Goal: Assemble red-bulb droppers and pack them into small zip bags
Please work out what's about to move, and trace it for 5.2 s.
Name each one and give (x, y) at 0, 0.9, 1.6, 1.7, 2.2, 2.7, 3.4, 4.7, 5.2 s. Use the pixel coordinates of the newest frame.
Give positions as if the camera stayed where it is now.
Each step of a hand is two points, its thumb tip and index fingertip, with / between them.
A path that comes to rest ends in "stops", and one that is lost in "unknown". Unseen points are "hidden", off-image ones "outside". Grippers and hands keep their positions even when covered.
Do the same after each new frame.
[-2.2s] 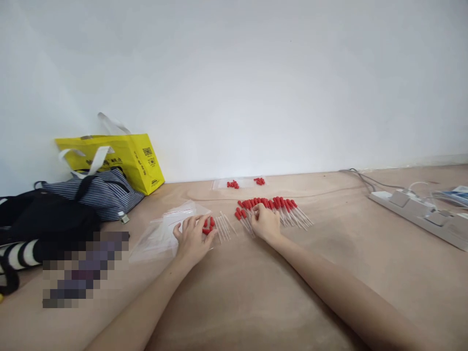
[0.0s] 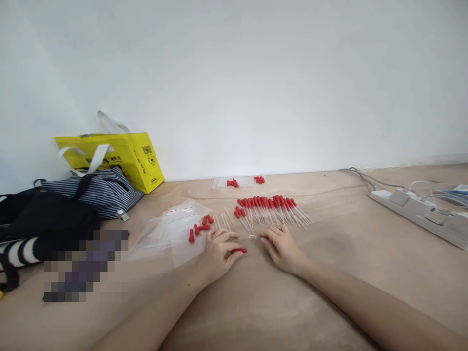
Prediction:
red rubber bulb: (240, 251) (236, 244) (238, 252) (239, 252) (238, 251) (234, 247) (248, 212) hidden hidden
clear glass dropper tube: (255, 237) (246, 246) (249, 252) (249, 253) (247, 251) (249, 246) hidden hidden hidden
red rubber bulb: (204, 227) (204, 227) (204, 227) (204, 227) (204, 227) (204, 227) (204, 227) (209, 222) (228, 246)
clear glass dropper tube: (227, 219) (227, 219) (227, 219) (227, 219) (227, 219) (227, 219) (227, 219) (225, 208) (257, 237)
left hand: (241, 252)/(244, 251) (238, 243)/(240, 246) (240, 252)/(245, 256) (240, 252)/(244, 256) (241, 251)/(243, 255) (237, 249)/(240, 251) (205, 229)/(206, 223) (212, 225)/(213, 219) (230, 249)/(232, 251)
right hand: (264, 240)/(259, 241) (254, 249)/(246, 250) (254, 254)/(248, 259) (253, 254)/(248, 258) (248, 252)/(246, 260) (256, 246)/(254, 253) (251, 214)/(249, 213) (232, 215)/(235, 215) (270, 240)/(262, 240)

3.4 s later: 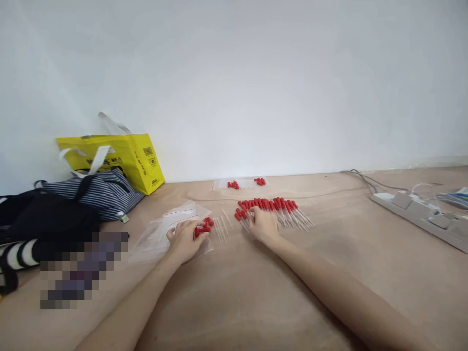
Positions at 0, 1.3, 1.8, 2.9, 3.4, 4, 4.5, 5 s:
red rubber bulb: (205, 229) (209, 224) (229, 248) (235, 248) (227, 240) (233, 240) (235, 252) (237, 257)
clear glass dropper tube: (227, 219) (226, 210) (258, 240) (247, 247) (244, 250) (249, 242) (248, 251) (247, 256)
left hand: (206, 231)/(206, 225) (213, 227)/(213, 221) (231, 252)/(233, 253) (237, 247)/(239, 250) (235, 240)/(238, 237) (237, 243)/(242, 241) (239, 252)/(242, 256) (242, 258)/(243, 263)
right hand: (252, 216)/(250, 215) (233, 217)/(236, 216) (271, 242)/(263, 243) (259, 250)/(250, 250) (255, 253)/(248, 255) (257, 246)/(250, 246) (263, 253)/(252, 256) (256, 255)/(250, 262)

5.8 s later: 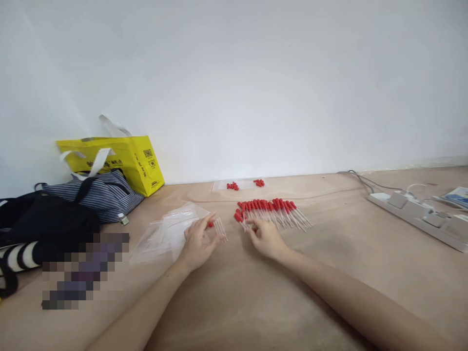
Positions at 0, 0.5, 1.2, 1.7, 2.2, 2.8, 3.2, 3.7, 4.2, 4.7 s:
red rubber bulb: (240, 219) (232, 218) (222, 215) stops
clear glass dropper tube: (246, 228) hidden hidden (229, 226) stops
red rubber bulb: (199, 232) (199, 232) (199, 228) (195, 219) (239, 246) (239, 245) (240, 254) (240, 254) (240, 252) (236, 248)
clear glass dropper tube: hidden hidden hidden (241, 221) (253, 245) (252, 246) (251, 254) (251, 254) (252, 251) (248, 249)
left hand: (224, 238)/(222, 221) (204, 232)/(203, 228) (206, 232)/(203, 229) (194, 222)/(201, 215) (242, 250)/(244, 247) (242, 248)/(244, 246) (243, 254)/(246, 256) (245, 255)/(246, 257) (238, 251)/(238, 254) (235, 248)/(236, 250)
right hand: (249, 236)/(245, 234) (235, 221)/(235, 219) (220, 223)/(225, 225) (247, 227)/(246, 232) (261, 247)/(254, 248) (258, 250)/(252, 252) (258, 256)/(253, 259) (253, 254)/(250, 260) (258, 251)/(255, 255) (255, 252)/(253, 255)

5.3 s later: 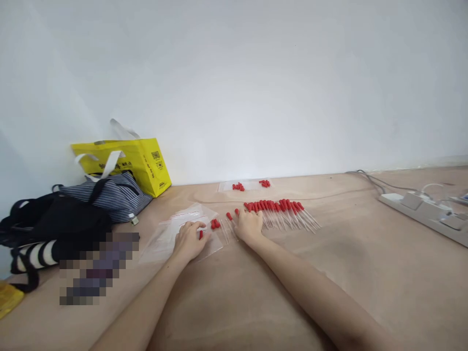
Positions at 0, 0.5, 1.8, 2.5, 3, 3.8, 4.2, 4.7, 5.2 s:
red rubber bulb: (201, 235) (202, 233) (245, 247) (243, 251) (245, 256) (244, 216) (240, 211) hidden hidden
clear glass dropper tube: hidden hidden (258, 245) (257, 249) (256, 254) (251, 225) hidden hidden hidden
left hand: (208, 233)/(205, 228) (204, 232)/(204, 228) (247, 249)/(251, 246) (248, 250)/(251, 254) (252, 255)/(252, 261) (220, 227)/(220, 221) (216, 229)/(220, 223) (216, 226)/(218, 227) (214, 220)/(216, 220)
right hand: (237, 221)/(240, 217) (229, 227)/(234, 226) (273, 253)/(257, 246) (275, 253)/(260, 253) (268, 254)/(258, 257) (254, 229)/(250, 225) (246, 220)/(244, 219) (226, 226)/(232, 227) (231, 230)/(234, 228)

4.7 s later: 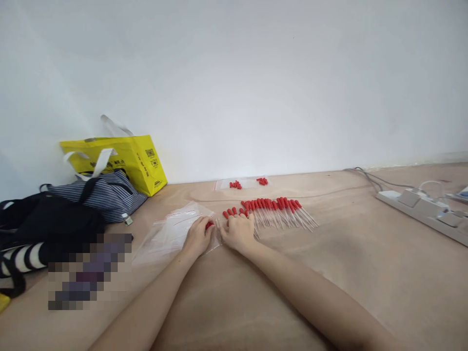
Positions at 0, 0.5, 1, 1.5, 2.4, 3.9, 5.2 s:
red rubber bulb: (211, 223) (208, 219) (236, 243) (241, 240) (242, 254) (237, 209) hidden
clear glass dropper tube: (222, 225) (222, 223) (268, 233) (254, 240) (254, 252) hidden hidden
red rubber bulb: (210, 225) (210, 225) (210, 225) (210, 225) (210, 225) (210, 227) (243, 243)
clear glass dropper tube: (218, 234) (218, 234) (218, 234) (218, 234) (218, 234) (218, 234) (258, 237)
left hand: (212, 226)/(215, 227) (210, 220)/(212, 220) (240, 243)/(235, 242) (241, 240)/(242, 240) (247, 255)/(249, 259) (208, 230)/(215, 227) (241, 242)/(239, 243)
right hand: (223, 226)/(229, 226) (228, 230)/(231, 227) (278, 239)/(268, 234) (263, 243)/(258, 246) (262, 252)/(253, 255) (237, 221)/(237, 223) (270, 242)/(262, 243)

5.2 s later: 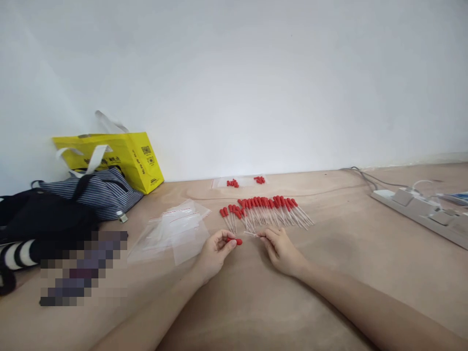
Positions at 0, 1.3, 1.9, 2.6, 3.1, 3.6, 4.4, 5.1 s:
red rubber bulb: (237, 241) (235, 238) (234, 254) (233, 250) (235, 247) (254, 202) hidden hidden
clear glass dropper tube: (252, 234) (248, 241) (250, 251) (248, 246) (247, 247) hidden hidden hidden
small clear zip bag: (189, 241) (189, 241) (189, 241) (189, 241) (189, 241) (189, 241) (202, 235) (227, 273)
left hand: (236, 240)/(234, 241) (236, 240)/(240, 238) (240, 254)/(242, 258) (241, 251)/(243, 253) (238, 248)/(241, 244) (191, 227)/(189, 221) (196, 222)/(197, 213) (242, 262)/(245, 239)
right hand: (265, 239)/(257, 241) (255, 246)/(249, 249) (261, 251)/(257, 256) (255, 248)/(250, 252) (254, 248)/(251, 250) (259, 206)/(259, 205) (262, 228)/(261, 230) (258, 252)/(256, 256)

